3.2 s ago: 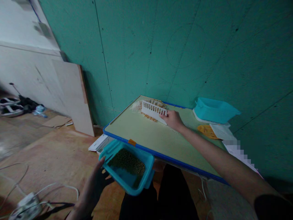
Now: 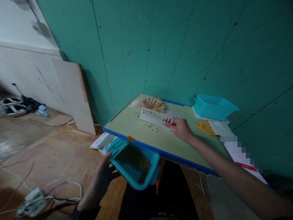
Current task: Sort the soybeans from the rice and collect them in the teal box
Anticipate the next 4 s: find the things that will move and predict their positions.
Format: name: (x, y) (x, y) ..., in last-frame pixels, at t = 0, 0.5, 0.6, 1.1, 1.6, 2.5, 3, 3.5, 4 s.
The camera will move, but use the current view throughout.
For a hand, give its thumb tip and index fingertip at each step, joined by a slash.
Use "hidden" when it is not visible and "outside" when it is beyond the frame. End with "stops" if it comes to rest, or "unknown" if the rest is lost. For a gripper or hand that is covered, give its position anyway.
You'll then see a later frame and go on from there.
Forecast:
teal box containing soybeans: (133, 163) (134, 163) (134, 163) (140, 166) (141, 165) (130, 161) (127, 161) (122, 157) (120, 155)
white slotted plastic scraper: (157, 119) (156, 123) (156, 125) (168, 133) (157, 150) (142, 110) (141, 112) (137, 119) (134, 130)
left hand: (114, 150)/(120, 150) (113, 159)/(117, 151) (114, 156)/(117, 150) (118, 153)/(125, 154) (119, 152)/(127, 152) (108, 150)/(116, 151) (106, 150)/(113, 152) (99, 149)/(104, 151) (97, 145)/(102, 150)
right hand: (164, 123)/(165, 127) (164, 127)/(162, 127) (164, 129)/(163, 129) (178, 138)/(175, 137) (170, 154)/(163, 151) (148, 113)/(149, 115) (148, 116)/(149, 118) (145, 122)/(145, 123) (144, 133)/(141, 133)

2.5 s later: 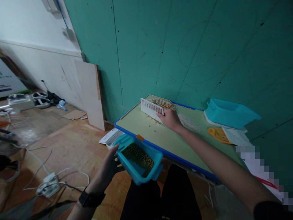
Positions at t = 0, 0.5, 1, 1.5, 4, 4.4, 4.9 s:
teal box containing soybeans: (138, 159) (135, 158) (130, 154) (129, 152) (143, 163) (142, 162) (142, 160)
white slotted plastic scraper: (152, 110) (151, 112) (147, 119) (144, 129) hidden (156, 114) (153, 117)
left hand: (119, 146)/(125, 147) (117, 145)/(122, 148) (110, 144)/(115, 146) (110, 139)/(114, 145) (123, 148)/(130, 150) (122, 148)/(129, 149) (121, 149)/(127, 147)
right hand: (158, 114)/(159, 116) (158, 116)/(159, 119) (155, 123)/(155, 124) (154, 133)/(151, 132) unknown

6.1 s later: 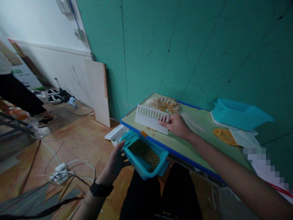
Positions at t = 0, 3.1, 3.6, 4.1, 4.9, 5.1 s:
teal box containing soybeans: (145, 155) (148, 160) (148, 160) (147, 161) (146, 163) (148, 162)
white slotted plastic scraper: (152, 119) (164, 128) (162, 135) (161, 136) (153, 125) (160, 126)
left hand: (124, 142)/(132, 143) (127, 145)/(136, 145) (127, 145)/(136, 147) unknown
right hand: (159, 123)/(159, 123) (174, 132)/(171, 131) (172, 142)/(168, 142) (170, 144)/(164, 140) (154, 136)/(150, 126) (162, 139)/(157, 128)

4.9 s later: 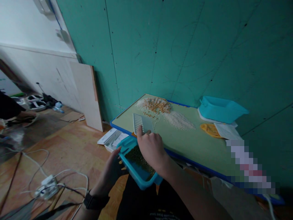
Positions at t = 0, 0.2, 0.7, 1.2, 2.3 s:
teal box containing soybeans: (138, 163) (141, 163) (143, 162) hidden (121, 148)
white slotted plastic scraper: (143, 125) (150, 125) (164, 119) (176, 112) (158, 108)
right hand: (144, 136)/(141, 126) (153, 138)/(148, 127) (173, 131)/(168, 123) (179, 115)/(179, 116) (163, 110)/(164, 110)

